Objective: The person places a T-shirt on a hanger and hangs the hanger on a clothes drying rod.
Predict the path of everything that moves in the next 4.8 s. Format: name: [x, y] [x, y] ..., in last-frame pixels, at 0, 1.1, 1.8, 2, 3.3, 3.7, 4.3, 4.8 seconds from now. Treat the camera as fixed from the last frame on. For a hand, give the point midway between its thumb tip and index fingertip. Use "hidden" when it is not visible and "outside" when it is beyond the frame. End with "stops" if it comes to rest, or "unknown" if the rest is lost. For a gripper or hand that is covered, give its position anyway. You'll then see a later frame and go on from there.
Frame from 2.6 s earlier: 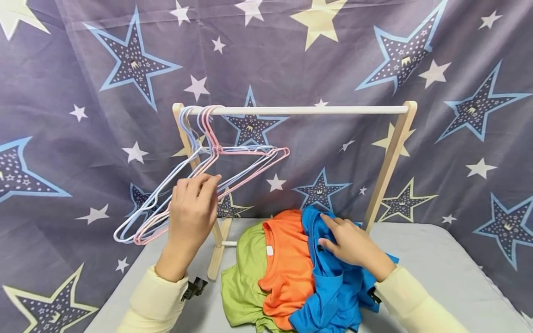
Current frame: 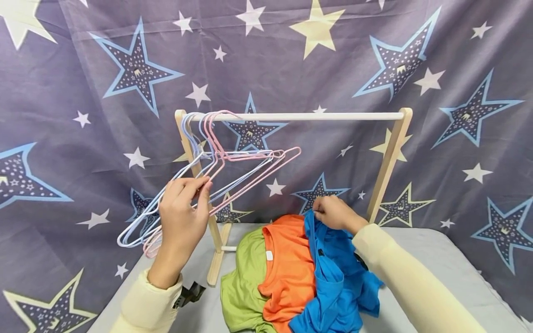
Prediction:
pink wire hanger: [225, 174] [245, 208] [263, 215] [266, 218] [262, 220] [264, 220] [266, 219] [270, 218]
left hand: [203, 180] [225, 214] [240, 220] [244, 224] [239, 226] [240, 225] [243, 225] [248, 225]
right hand: [307, 211] [316, 190] [318, 188] [318, 190] [307, 202] [304, 206] [291, 210] [287, 208]

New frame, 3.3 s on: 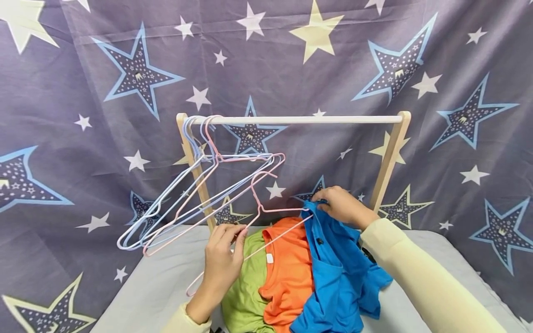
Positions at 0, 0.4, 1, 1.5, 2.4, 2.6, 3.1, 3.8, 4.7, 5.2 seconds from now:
blue T-shirt: [341, 273] [341, 272] [337, 275] [334, 275] [333, 271] [332, 271] [333, 271] [336, 267] [332, 267] [320, 265]
pink wire hanger: [262, 222] [264, 222] [266, 221] [271, 220] [276, 212] [275, 211] [278, 206] [286, 198] [295, 189] [300, 185]
left hand: [239, 228] [241, 227] [244, 228] [248, 227] [254, 218] [256, 217] [300, 248] [315, 261] [290, 247] [278, 243]
right hand: [307, 204] [304, 208] [291, 212] [287, 210] [281, 204] [281, 204] [284, 200] [291, 192] [299, 185] [303, 184]

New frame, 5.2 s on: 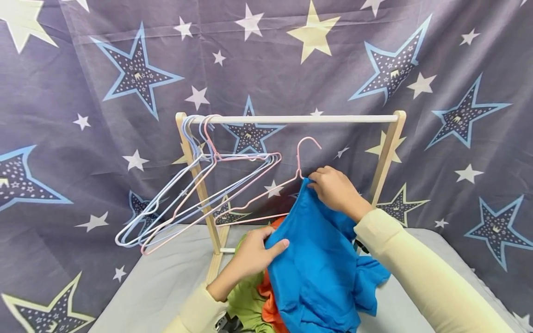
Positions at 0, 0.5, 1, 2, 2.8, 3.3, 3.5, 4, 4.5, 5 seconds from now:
blue T-shirt: [318, 262] [304, 260] [299, 257] [294, 259] [296, 261] [296, 261] [298, 258] [299, 258] [299, 256] [295, 255]
pink wire hanger: [298, 184] [308, 178] [316, 176] [321, 187] [317, 186] [313, 184] [311, 183] [311, 180] [314, 177] [321, 179]
left hand: [276, 241] [253, 229] [242, 221] [234, 226] [234, 230] [242, 223] [238, 218] [237, 230] [235, 240] [220, 231]
right hand: [301, 182] [308, 179] [315, 179] [320, 190] [314, 189] [312, 184] [313, 183] [314, 180] [318, 177] [323, 179]

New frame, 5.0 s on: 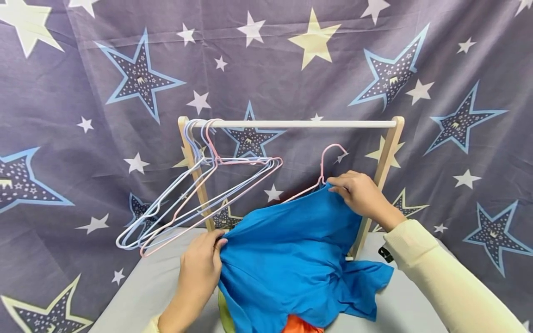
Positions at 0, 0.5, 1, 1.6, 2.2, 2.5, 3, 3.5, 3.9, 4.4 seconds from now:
pink wire hanger: [321, 183] [324, 184] [312, 185] [299, 191] [287, 197] [284, 197] [282, 199] [278, 200] [273, 199] [267, 199]
left hand: [220, 234] [218, 230] [227, 227] [233, 227] [242, 229] [244, 227] [242, 225] [237, 224] [231, 224] [227, 225]
right hand: [323, 183] [325, 185] [315, 186] [303, 190] [293, 196] [291, 197] [288, 202] [295, 200] [303, 200] [318, 197]

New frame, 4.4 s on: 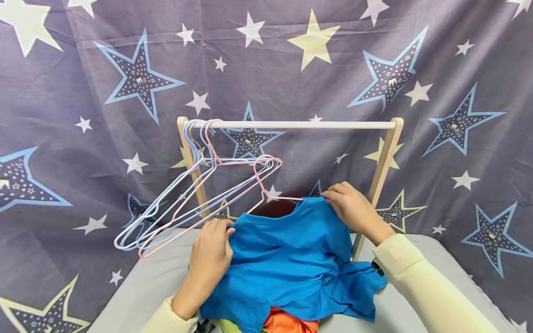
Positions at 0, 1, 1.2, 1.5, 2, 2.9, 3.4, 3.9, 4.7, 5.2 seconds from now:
pink wire hanger: [266, 200] [272, 201] [275, 202] [278, 202] [285, 197] [292, 193] stops
left hand: [226, 226] [229, 227] [233, 227] [235, 231] [228, 234] [220, 234] [221, 232] [221, 233] [225, 238] [230, 242]
right hand: [317, 198] [291, 202] [282, 204] [284, 204] [291, 200] [296, 197] [293, 195] [280, 202] [274, 196] [278, 194]

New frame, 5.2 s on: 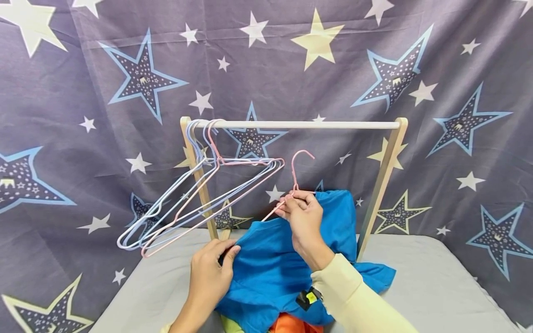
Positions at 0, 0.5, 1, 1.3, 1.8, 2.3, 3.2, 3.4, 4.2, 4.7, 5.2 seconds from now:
blue T-shirt: [285, 264] [292, 265] [303, 265] [319, 260] [342, 260] [358, 254] [375, 260] [374, 261] stops
pink wire hanger: [296, 192] [299, 189] [309, 180] [325, 167] [351, 156] [373, 157] [387, 164] [387, 167] [388, 174] stops
left hand: [233, 242] [220, 235] [202, 218] [194, 211] [179, 204] [177, 201] [173, 205] [178, 205] [185, 207] [193, 208] [196, 207]
right hand: [280, 194] [285, 191] [296, 183] [312, 167] [339, 152] [362, 150] [375, 162] [376, 164] [375, 172] stops

